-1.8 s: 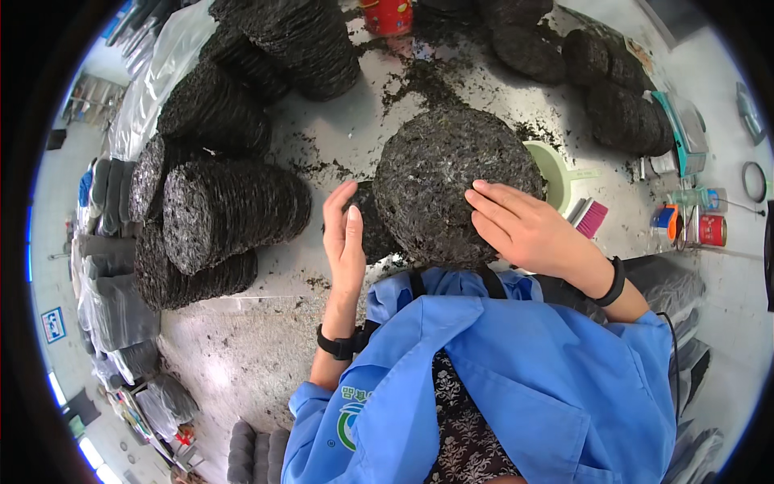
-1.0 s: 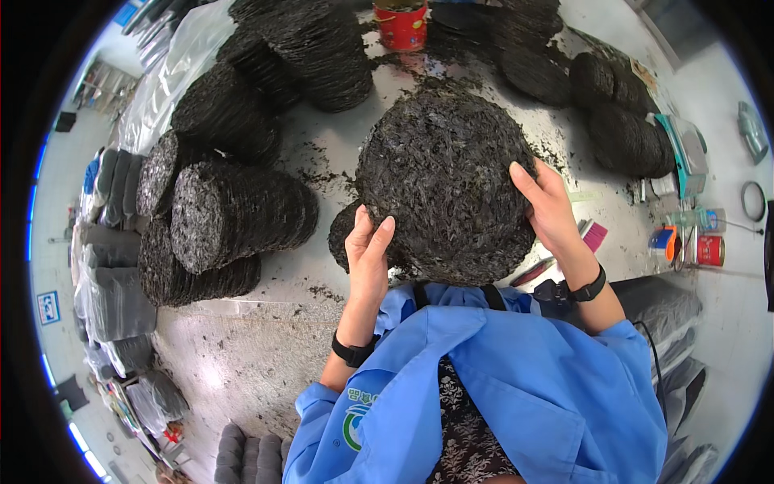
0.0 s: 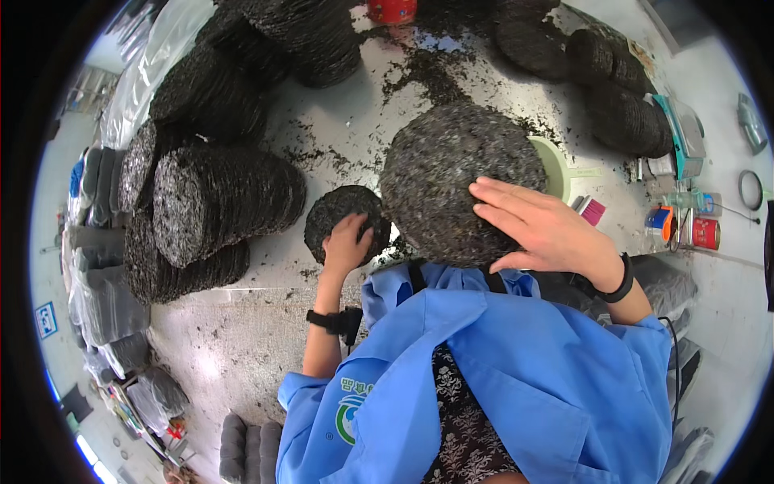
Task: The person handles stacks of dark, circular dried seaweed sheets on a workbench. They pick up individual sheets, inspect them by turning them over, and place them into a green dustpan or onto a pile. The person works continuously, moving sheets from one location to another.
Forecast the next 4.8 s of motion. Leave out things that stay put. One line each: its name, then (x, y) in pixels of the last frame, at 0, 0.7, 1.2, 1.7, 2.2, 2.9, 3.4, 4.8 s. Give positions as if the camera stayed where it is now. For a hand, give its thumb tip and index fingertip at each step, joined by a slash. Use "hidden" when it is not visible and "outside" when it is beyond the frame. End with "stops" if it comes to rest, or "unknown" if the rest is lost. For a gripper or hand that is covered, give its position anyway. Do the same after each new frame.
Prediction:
round dried seaweed sheet: (463, 183) (454, 155) (399, 148) (339, 227) (334, 237) hidden hidden hidden
round dried seaweed sheet: hidden hidden (491, 213) (463, 184) (570, 77) (524, 88) (476, 146) (473, 199)
round dried seaweed sheet: hidden hidden hidden hidden (432, 186) (357, 206) (333, 219) (405, 211)
left hand: (372, 229)/(369, 215) (387, 186)/(394, 165) (338, 194)/(335, 177) (296, 251)/(285, 248) (413, 247)/(411, 231) (323, 197)/(341, 177) (252, 248)/(262, 212) (413, 195)/(417, 185)
right hand: (503, 268)/(486, 209) (540, 132)/(526, 125) (530, 152)/(523, 141) (500, 254)/(502, 215) (632, 155)/(621, 141) (606, 127)/(588, 121) (551, 131)/(538, 129) (484, 128)/(488, 123)

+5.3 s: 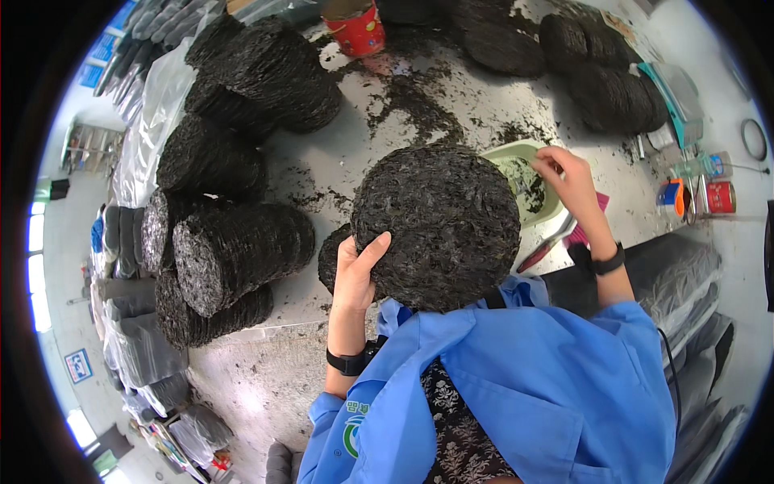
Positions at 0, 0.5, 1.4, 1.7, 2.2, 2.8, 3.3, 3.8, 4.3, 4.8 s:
round dried seaweed sheet: (435, 226) (362, 148) (313, 284) (313, 284) (313, 284) hidden hidden hidden hidden hidden
round dried seaweed sheet: (409, 267) (409, 267) (408, 220) (445, 101) (387, 187) (345, 270) (345, 270) hidden hidden hidden
round dried seaweed sheet: hidden hidden hidden (414, 214) (414, 214) (428, 215) (438, 120) (327, 267) stops
round dried seaweed sheet: hidden hidden hidden hidden hidden hidden (392, 239) (392, 239) (400, 228) (414, 234)
left hand: (382, 237)/(387, 224) (341, 207)/(297, 170) (324, 268)/(300, 260) (362, 248)/(350, 228) (347, 237)/(342, 222) (313, 288)/(289, 285) (344, 251)/(321, 224) (302, 299)/(289, 291) (381, 245)/(363, 227) (362, 228)/(362, 219)
right hand: (537, 169)/(536, 152) (445, 115)/(456, 73) (469, 270)/(460, 244) (553, 135)/(542, 124) (474, 148)/(457, 147) (468, 274)/(453, 239) (539, 127)/(518, 132) (470, 291)/(442, 234) (468, 266)/(465, 230) (467, 274)/(467, 241)

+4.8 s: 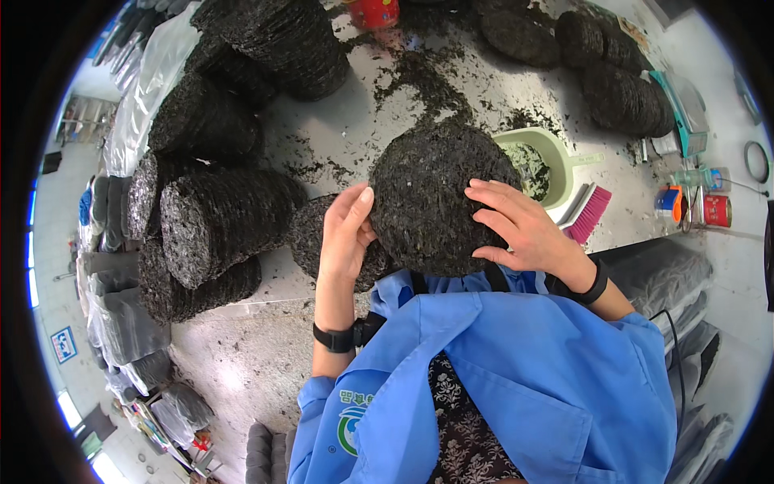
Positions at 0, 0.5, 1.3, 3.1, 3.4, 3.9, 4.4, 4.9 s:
round dried seaweed sheet: (444, 198) (421, 127) (454, 134) (403, 143) (488, 86) (528, 92) (524, 81) (401, 155)
round dried seaweed sheet: hidden hidden hidden hidden (393, 153) (383, 176) (358, 174) hidden
left hand: (370, 196)/(369, 188) (381, 193)/(360, 154) (397, 200)/(384, 181) (426, 231)/(377, 163) (382, 224)/(363, 167) (329, 235)/(336, 190) (296, 228)/(312, 198) (327, 192)/(334, 173)
right hand: (480, 253)/(483, 218) (432, 205)/(425, 169) (429, 186)/(434, 181) (447, 253)/(462, 172) (522, 142)/(519, 125) (572, 111)/(598, 88) (574, 106)/(597, 85) (510, 134)/(516, 107)

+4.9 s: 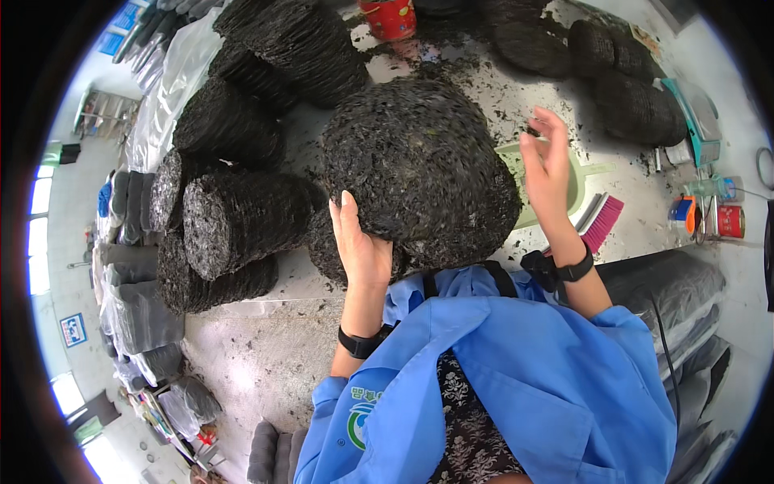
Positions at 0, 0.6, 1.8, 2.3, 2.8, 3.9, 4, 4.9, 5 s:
round dried seaweed sheet: (408, 160) (404, 143) (414, 158) (537, 86) (556, 92) (552, 61) (542, 74) (390, 165) (392, 162)
left hand: (342, 194)/(350, 177) (368, 204)/(340, 194) (375, 206)/(364, 175) (353, 204)/(349, 188) (345, 214)/(343, 203) (365, 212)/(347, 201) (367, 212)/(349, 200) (359, 214)/(332, 197) (364, 213)/(333, 196)
right hand: (515, 141)/(521, 115) (443, 209)/(446, 204) (437, 238)/(451, 165) (592, 119)/(583, 106) (609, 127)/(606, 112) (606, 94)/(575, 82) (595, 93)/(562, 85) (408, 221)/(413, 207) (411, 218)/(419, 207)

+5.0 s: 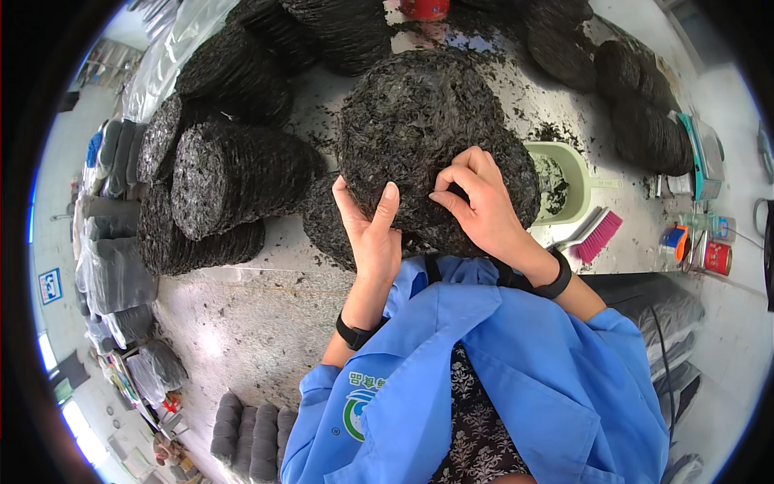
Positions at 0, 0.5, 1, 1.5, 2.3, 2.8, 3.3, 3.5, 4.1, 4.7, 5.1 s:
round dried seaweed sheet: (420, 138) (324, 182) (356, 220) (359, 214) stops
round dried seaweed sheet: (514, 181) (514, 181) (514, 181) (476, 180) (569, 119) (592, 102) (473, 166) (467, 145) (474, 146) (469, 159) (473, 166)
left hand: (387, 185)/(353, 162) (289, 227)/(295, 208) (326, 240)/(303, 251) (357, 197)/(351, 185) (423, 199)/(396, 185) (415, 190)/(403, 172) (450, 194)/(427, 170) (451, 181)/(430, 162) (457, 179)/(429, 159) (452, 189)/(428, 164) (451, 193)/(429, 167)
right hand: (436, 199)/(446, 188) (580, 164)/(581, 159) (542, 195)/(548, 181) (493, 245)/(497, 218) (637, 159)/(634, 142) (630, 171)/(643, 157) (501, 211)/(483, 205) (506, 199)/(484, 192) (504, 206)/(483, 200) (505, 208)/(484, 200) (507, 211)/(490, 203)

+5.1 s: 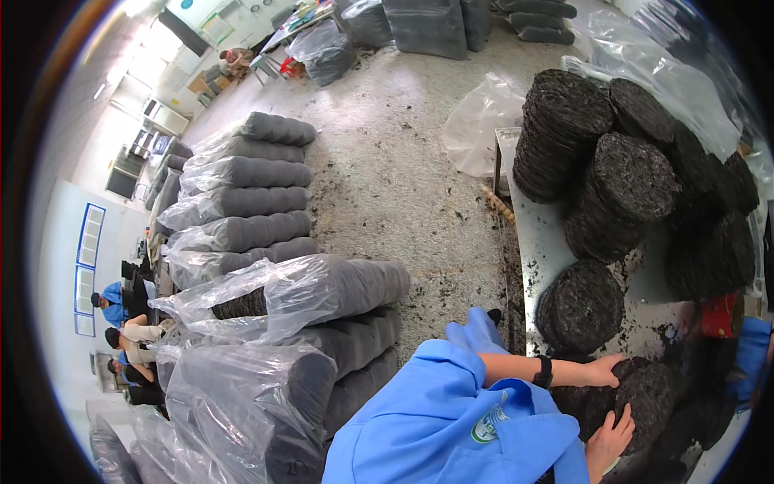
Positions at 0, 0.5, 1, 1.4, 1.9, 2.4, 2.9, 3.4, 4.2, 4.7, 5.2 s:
round dried seaweed sheet: (641, 402) (643, 400) (651, 400) (636, 399) (679, 467) (665, 399) (677, 406) (664, 453) (645, 388) (591, 314) (628, 341)
round dried seaweed sheet: hidden hidden hidden hidden (624, 399) (633, 383) (641, 383) (665, 340) hidden hidden hidden
left hand: (614, 387)/(624, 362) (617, 383)/(628, 359) (617, 391)/(626, 365) (618, 381)/(622, 369) (621, 369)/(629, 361) (629, 394)/(650, 356) (638, 382)/(656, 366) (639, 336)/(649, 323) (637, 367)/(643, 343) (591, 290)/(603, 255) (645, 367)/(641, 362)
right hand: (607, 429)/(614, 417) (611, 428)/(617, 414) (610, 436)/(618, 420) (644, 442)/(653, 426) outside (605, 419)/(638, 415) (641, 429)/(647, 428) outside (632, 433)/(637, 421) (573, 425)/(613, 415) (603, 441)/(631, 437)

